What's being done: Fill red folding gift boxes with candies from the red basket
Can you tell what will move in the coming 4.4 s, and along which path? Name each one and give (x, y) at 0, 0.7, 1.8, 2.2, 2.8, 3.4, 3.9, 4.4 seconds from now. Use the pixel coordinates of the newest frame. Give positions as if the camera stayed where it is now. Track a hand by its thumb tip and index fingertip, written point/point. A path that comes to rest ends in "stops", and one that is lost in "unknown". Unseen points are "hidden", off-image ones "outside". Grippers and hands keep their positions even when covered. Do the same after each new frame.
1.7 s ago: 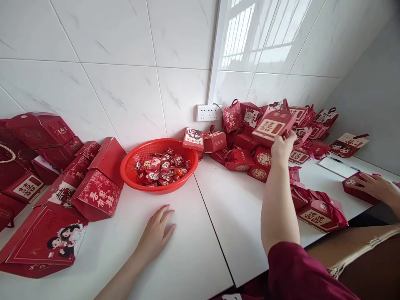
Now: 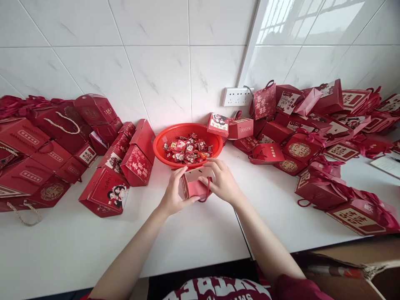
red gift box with double-happiness label: (196, 184) (198, 183) (202, 195) (206, 197) (202, 190) (201, 192) (197, 198) (197, 196)
left hand: (198, 196)/(186, 167) (194, 200)/(182, 170) (184, 191)/(192, 180) (195, 201)/(204, 198) (190, 195)/(191, 200) (189, 196)/(197, 194) (191, 204)/(195, 180) (196, 213)/(193, 177)
right hand: (200, 178)/(202, 166) (220, 182)/(211, 183) (206, 181)/(203, 180) (203, 179)/(201, 184) (203, 185)/(199, 186) (217, 179)/(223, 185) (205, 196)/(216, 200) (203, 214)/(198, 177)

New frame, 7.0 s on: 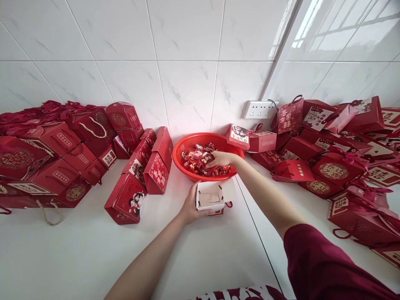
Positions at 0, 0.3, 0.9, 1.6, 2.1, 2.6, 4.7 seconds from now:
red gift box with double-happiness label: (210, 197) (211, 197) (217, 202) (214, 199) (214, 198) (215, 197) (212, 202)
dark red square candy packet: (209, 160) (225, 165) (221, 203) stops
red and gold candy packet: hidden hidden hidden hidden (197, 151) (206, 156) (218, 207)
left hand: (212, 213)/(202, 181) (215, 213)/(204, 181) (220, 220)/(204, 182) (200, 161)/(198, 154) (199, 148)/(196, 150) (205, 160)/(200, 158) unknown
right hand: (205, 168)/(206, 165) (221, 169)/(213, 172) (223, 220)/(224, 187) (218, 215)/(220, 186) (217, 216)/(219, 185) (219, 216)/(220, 186) (217, 224)/(218, 188)

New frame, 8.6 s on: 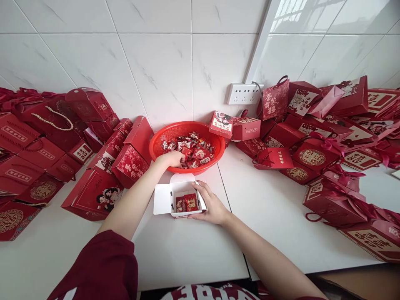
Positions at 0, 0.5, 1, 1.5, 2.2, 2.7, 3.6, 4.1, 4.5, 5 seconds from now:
red candy with white label: hidden hidden hidden hidden hidden hidden (187, 156) (183, 156) (187, 161) (185, 205)
left hand: (185, 165)/(182, 164) (183, 156)/(185, 156) (183, 153)/(183, 152) (180, 151)/(177, 141) (184, 166)/(182, 164) (181, 167)/(186, 166) (194, 153)/(190, 159) (188, 155)/(187, 155) (185, 162)/(184, 152) (178, 185)/(178, 171)

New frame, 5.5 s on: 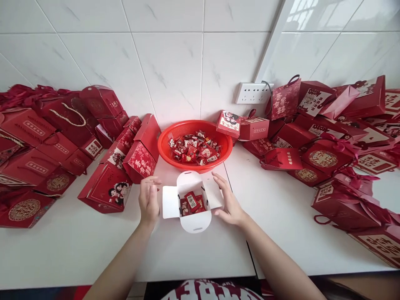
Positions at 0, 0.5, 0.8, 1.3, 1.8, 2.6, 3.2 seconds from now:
left hand: (154, 189)/(159, 181) (179, 220)/(188, 197) (179, 215)/(192, 201) (181, 212)/(194, 199) (188, 228)/(195, 198) (185, 201)/(180, 178) (188, 218)/(191, 197)
right hand: (214, 215)/(215, 178) (219, 226)/(215, 186) (214, 232)/(202, 193) (208, 225)/(199, 202) (202, 213)/(203, 207) (201, 204)/(206, 176) (202, 203)/(199, 199)

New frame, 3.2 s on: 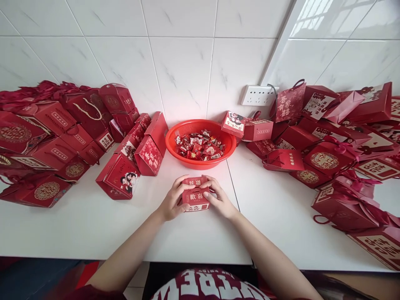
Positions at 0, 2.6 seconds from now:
right hand: (204, 193)/(201, 189) (206, 186)/(205, 181)

